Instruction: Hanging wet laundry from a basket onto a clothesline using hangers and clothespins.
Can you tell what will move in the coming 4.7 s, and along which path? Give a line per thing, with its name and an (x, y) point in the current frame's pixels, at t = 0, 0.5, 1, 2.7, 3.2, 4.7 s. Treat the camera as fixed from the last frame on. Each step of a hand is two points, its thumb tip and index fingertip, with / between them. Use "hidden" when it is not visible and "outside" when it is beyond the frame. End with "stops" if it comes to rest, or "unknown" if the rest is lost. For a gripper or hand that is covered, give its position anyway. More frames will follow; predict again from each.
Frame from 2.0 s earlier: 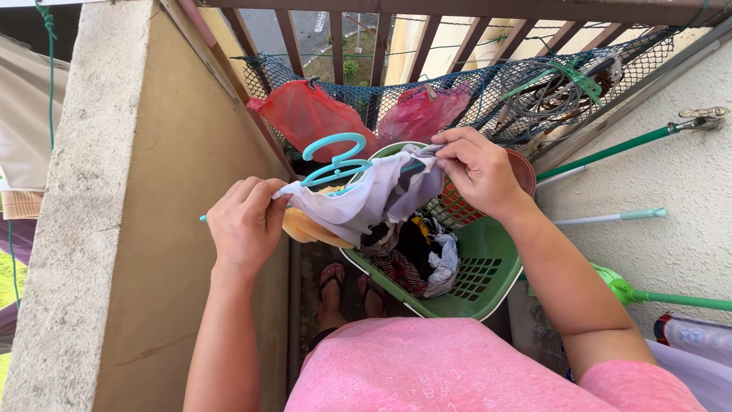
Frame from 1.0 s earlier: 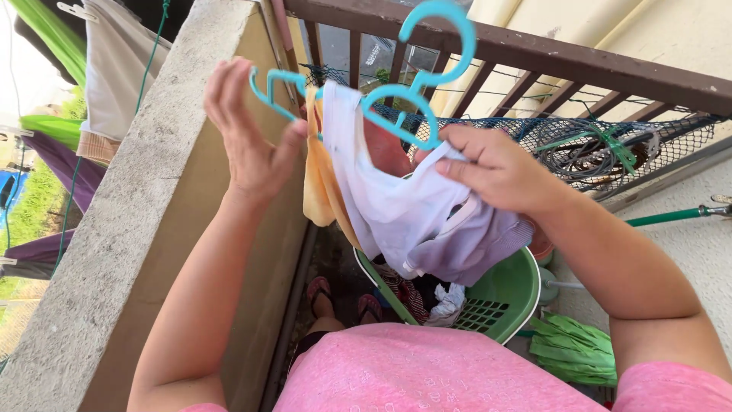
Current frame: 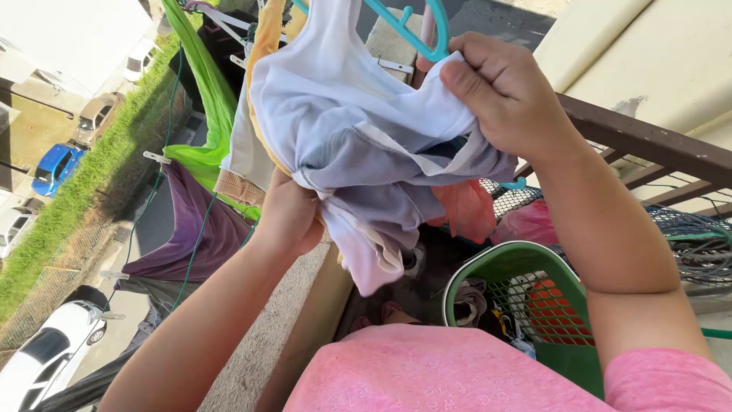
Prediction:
turquoise hanger with white, lilac and yellow garments: (366, 132) outside outside (374, 37) (365, 53) (372, 15)
left hand: (332, 162)/(331, 132) outside outside outside (358, 6)/(358, 14) (359, 3)/(356, 9)
right hand: (445, 69)/(432, 72) outside outside outside (363, 70)/(373, 83) outside

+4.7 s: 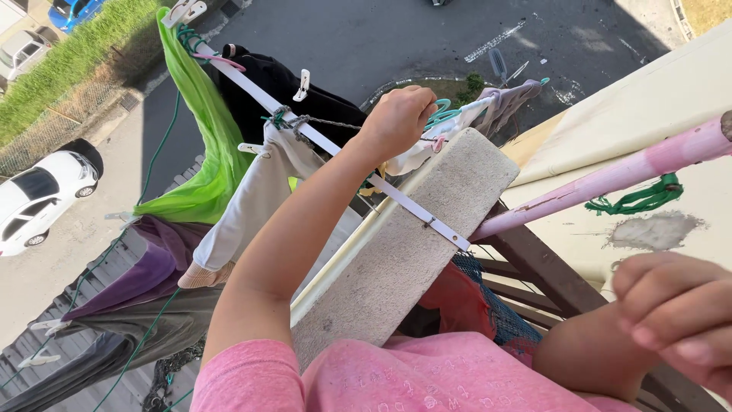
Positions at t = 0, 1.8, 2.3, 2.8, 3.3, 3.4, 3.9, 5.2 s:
turquoise hanger with white, lilac and yellow garments: (446, 128) (390, 166) (409, 155) (396, 160) (374, 200) (371, 201) (378, 214) (399, 192)
white clothespin: (40, 359) hidden (89, 342) (51, 353) outside outside (339, 194) (411, 159)
left hand: (436, 107)/(430, 109) (29, 333)/(21, 329) (83, 329)/(91, 339) (55, 343)/(43, 332) (11, 344)/outside (3, 334)/outside (348, 216)/(344, 187) (423, 153)/(421, 144)
right hand: (702, 332)/(664, 312) (425, 86)/(418, 79) (456, 85)/(446, 79) (445, 85)/(440, 78) (425, 131)/(435, 130) (424, 143)/(427, 136) (422, 145)/(413, 140) (417, 131)/(420, 131)

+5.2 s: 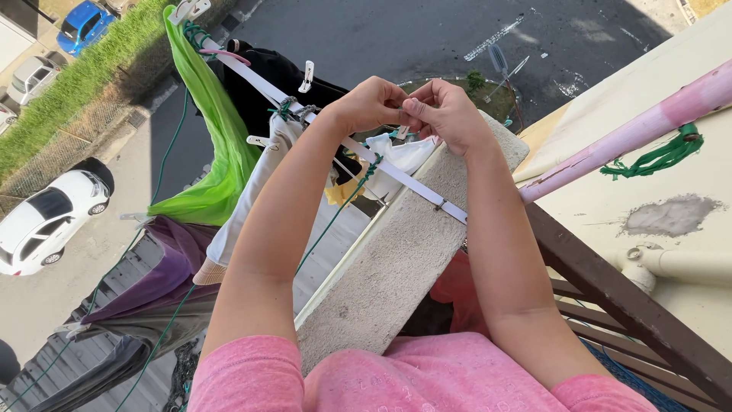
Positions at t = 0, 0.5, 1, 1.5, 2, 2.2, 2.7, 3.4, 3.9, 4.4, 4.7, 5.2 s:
turquoise hanger with white, lilac and yellow garments: (395, 160) (399, 159) (402, 159) (399, 167) (407, 161) (406, 162) (403, 167) (401, 223) hidden hidden hidden hidden
white clothespin: (404, 127) (410, 113) (426, 111) (436, 111) (422, 118) (419, 122) (417, 125) (435, 166) hidden hidden hidden hidden
left hand: (415, 121)/(413, 115) (406, 108)/(412, 109) (415, 125)/(407, 123) (405, 140)/(405, 132) (400, 145)/(404, 128) (398, 146)/(400, 129) (395, 143)/(404, 128) (398, 283)/(398, 246) outside outside outside outside
right hand: (407, 98)/(411, 101) (421, 83)/(418, 99) (418, 89)/(433, 95) (429, 119)/(438, 105) (428, 129)/(429, 109) (427, 131)/(426, 114) (417, 151)/(417, 112) (466, 320)/(478, 298) outside outside outside outside

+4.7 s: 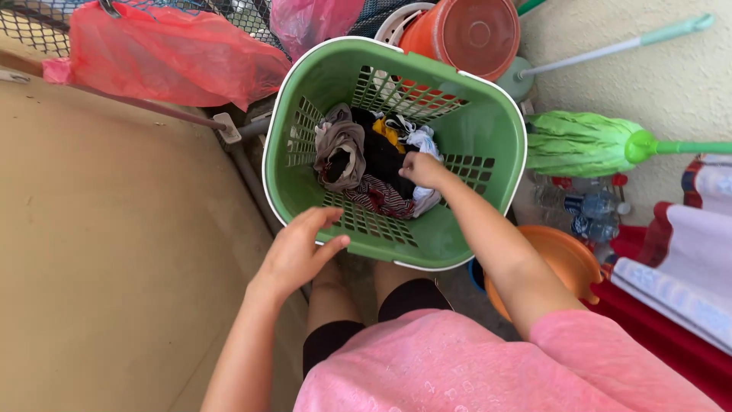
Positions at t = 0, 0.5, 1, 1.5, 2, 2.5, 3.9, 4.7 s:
black garment: (383, 158) (392, 169) (402, 185) (477, 195) outside (460, 231) (346, 228) (345, 184)
left hand: (346, 241)/(339, 211) (326, 249)/(316, 229) (341, 243)/(328, 209) (263, 229)/(278, 206) (265, 221)/(201, 151) (371, 235)/(387, 224) (155, 241)/(150, 224) (33, 192)/(96, 157)
right hand: (401, 171)/(405, 165) (388, 179)/(400, 164) (427, 186)/(437, 179) (637, 183)/(605, 141) outside/(655, 378) (687, 281)/(636, 221) (481, 129)/(490, 117) (563, 119)/(559, 110)

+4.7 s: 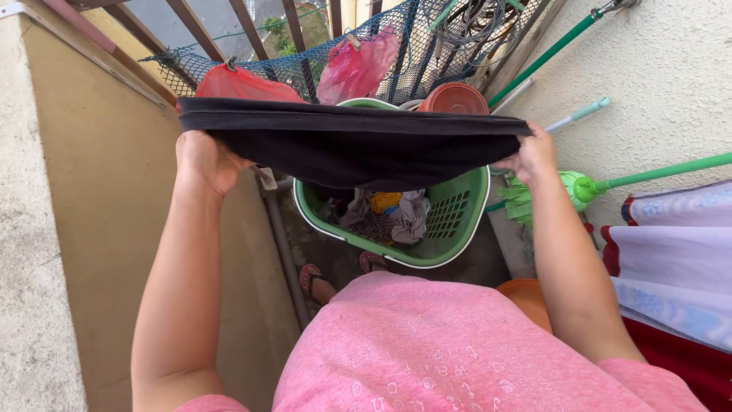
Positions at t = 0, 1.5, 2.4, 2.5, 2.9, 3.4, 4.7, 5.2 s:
black garment: (360, 143) (407, 136) (451, 139) (407, 129) (207, 209) outside outside outside
left hand: (193, 102)/(224, 98) (209, 151)/(206, 146) (434, 58)/(426, 66) (344, 71)/(338, 69) outside outside outside outside
right hand: (513, 129)/(510, 124) (609, 49)/(601, 55) (395, 186)/(378, 166) (372, 187)/(353, 169) (283, 238)/(258, 225) outside outside outside

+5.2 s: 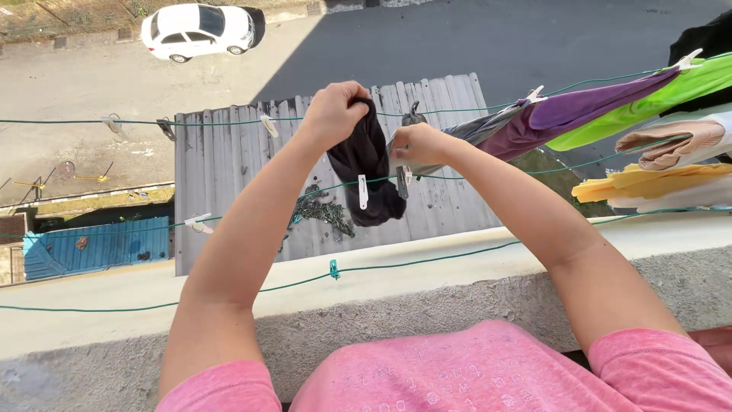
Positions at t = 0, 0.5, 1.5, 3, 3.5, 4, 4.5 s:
black garment: (366, 166) (391, 159) (404, 155) (325, 162) (289, 171) (313, 165) (320, 168)
dark gray clothespin: (413, 111) (411, 106) (420, 119) (384, 110) stops
white clothespin: (269, 125) (269, 125) (269, 125) (269, 125) (264, 134) (260, 142) (269, 135)
left hand: (365, 109)/(365, 102) (405, 136)/(405, 135) (401, 131)/(402, 130) (272, 148)/(274, 145) (243, 150)/(235, 150) (253, 143)/(251, 135) (262, 137)/(257, 136)
right hand: (396, 161)/(397, 151) (411, 129)/(411, 97) (421, 132)/(423, 120) (310, 149)/(318, 150) (272, 145)/(255, 128) (270, 160)/(265, 132) (277, 148)/(279, 134)

